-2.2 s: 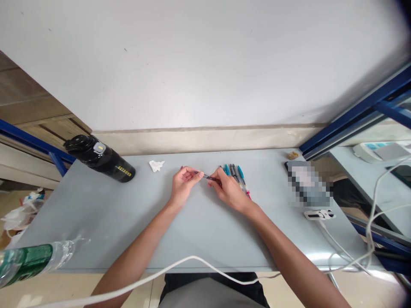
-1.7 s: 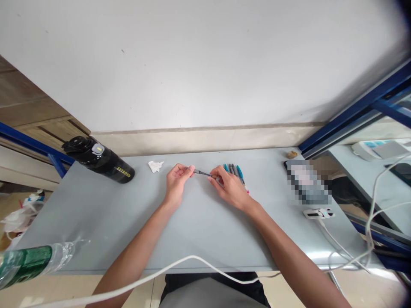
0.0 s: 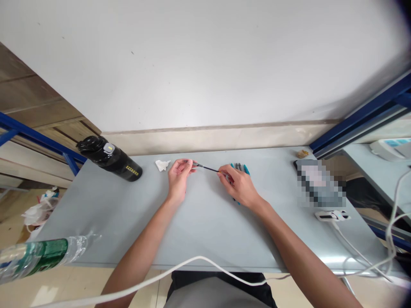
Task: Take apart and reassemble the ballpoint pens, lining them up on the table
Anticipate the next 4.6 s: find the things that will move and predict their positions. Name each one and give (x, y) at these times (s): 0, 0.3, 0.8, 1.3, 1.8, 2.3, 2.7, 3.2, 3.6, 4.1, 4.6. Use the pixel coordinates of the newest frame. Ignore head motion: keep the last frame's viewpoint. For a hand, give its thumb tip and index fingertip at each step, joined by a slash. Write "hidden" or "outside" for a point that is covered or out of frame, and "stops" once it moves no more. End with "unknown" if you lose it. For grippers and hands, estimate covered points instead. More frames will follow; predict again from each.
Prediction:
black and clear ballpoint pen: (209, 169) (213, 173) (215, 175) (216, 175) (216, 175) (216, 176) (216, 176) (215, 175) (215, 175) (215, 176) (215, 168)
left hand: (192, 161)/(191, 162) (206, 169)/(205, 167) (210, 173)/(208, 167) (210, 175)/(209, 171) (208, 174)/(205, 164) (207, 173)/(203, 166) (207, 172)/(204, 171) (207, 172)/(206, 171) (206, 172)/(205, 171) (206, 173)/(206, 172) (199, 166)/(198, 165)
right hand: (221, 174)/(219, 174) (217, 178)/(217, 177) (217, 179)/(216, 178) (216, 179)/(216, 178) (216, 179)/(216, 178) (216, 179)/(216, 178) (217, 180)/(216, 178) (217, 178)/(215, 177) (218, 177)/(216, 180) (218, 174)/(222, 188) (222, 171)/(221, 170)

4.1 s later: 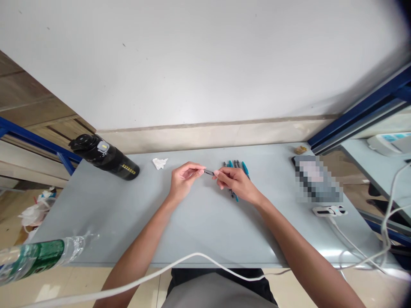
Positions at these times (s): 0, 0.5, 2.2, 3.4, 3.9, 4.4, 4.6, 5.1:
black and clear ballpoint pen: (213, 174) (212, 165) (233, 170) (160, 199) (172, 197) stops
black and clear ballpoint pen: (229, 187) (229, 187) (229, 187) hidden (225, 182) (217, 173) (217, 153) (201, 164)
left hand: (204, 170)/(204, 169) (197, 164)/(196, 162) unknown
right hand: (217, 172)/(220, 186) (221, 169)/(220, 167) (254, 147)/(241, 158) (212, 183)/(213, 180) (225, 184)/(231, 184) (224, 173)/(226, 174) (229, 159)/(231, 158) (213, 167)/(208, 170)

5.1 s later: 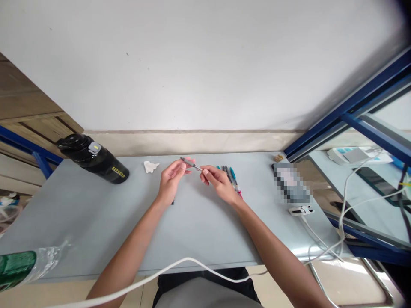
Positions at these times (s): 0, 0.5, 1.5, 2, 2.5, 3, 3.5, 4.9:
black and clear ballpoint pen: (195, 167) (196, 175) (196, 177) (194, 180) (196, 179) (196, 178) (199, 174) (197, 174)
left hand: (186, 165)/(190, 160) (186, 166)/(187, 167) (187, 166)/(185, 166) (188, 166)/(186, 167) (191, 168)/(191, 169) (192, 168)/(189, 171) (191, 169)/(193, 165) (179, 162)/(180, 167)
right hand: (205, 170)/(199, 174) (198, 177)/(197, 187) (198, 180)/(193, 184) (193, 183)/(193, 190) (193, 184)/(199, 185) (195, 181)/(200, 184) (198, 176)/(195, 182) (200, 178)/(199, 179)

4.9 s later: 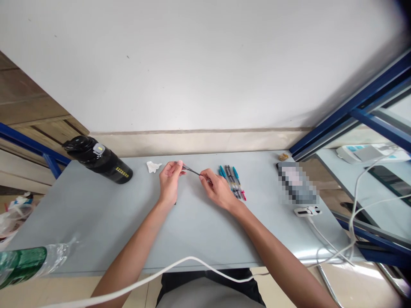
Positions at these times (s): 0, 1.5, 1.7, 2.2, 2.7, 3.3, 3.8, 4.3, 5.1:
left hand: (180, 162)/(181, 167) (180, 161)/(182, 164) (192, 167)/(194, 168) (195, 171)/(196, 165) (195, 171)/(195, 164) (197, 172)/(194, 168) (195, 171)/(195, 169) stops
right hand: (201, 178)/(200, 179) (200, 179)/(201, 179) (200, 179)/(200, 179) (200, 179)/(202, 184) (199, 179)/(202, 185) (199, 179)/(203, 185) (200, 179)/(202, 183) (200, 178)/(205, 188) (201, 175)/(197, 189)

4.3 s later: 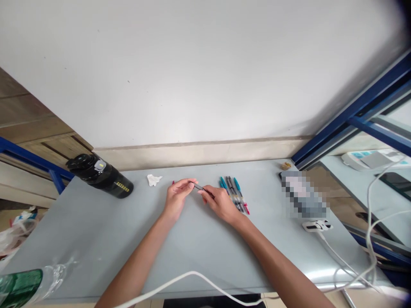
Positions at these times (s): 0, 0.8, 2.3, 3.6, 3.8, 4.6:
black and clear ballpoint pen: (203, 190) (199, 197) (200, 184) (206, 195) (186, 204) (170, 213)
left hand: (194, 184)/(194, 181) (192, 184)/(195, 181) (186, 179)/(186, 178) (161, 170)/(168, 173) (163, 171)/(173, 173) (169, 173)/(176, 175)
right hand: (200, 191)/(205, 202) (200, 189)/(197, 203) (212, 178)/(207, 180) (226, 172)/(214, 179) (196, 197)/(191, 193) (183, 224)/(178, 202)

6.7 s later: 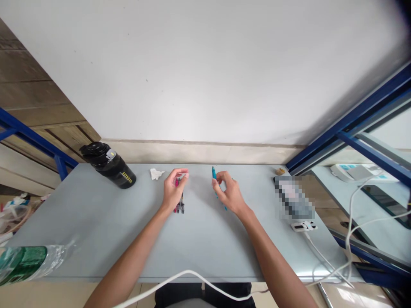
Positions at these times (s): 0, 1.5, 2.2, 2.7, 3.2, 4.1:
teal and clear ballpoint pen: (218, 187) (203, 186) (197, 179) (197, 180) (197, 180) (202, 185)
left hand: (188, 174)/(188, 172) (196, 180)/(198, 175) (179, 168)/(179, 170) (182, 170)/(183, 171) (182, 170)/(182, 171) (202, 184)/(201, 181)
right hand: (214, 181)/(215, 182) (203, 184)/(197, 193) (204, 185)/(203, 189) (204, 185)/(200, 187) (204, 184)/(200, 187) (201, 187)/(206, 190)

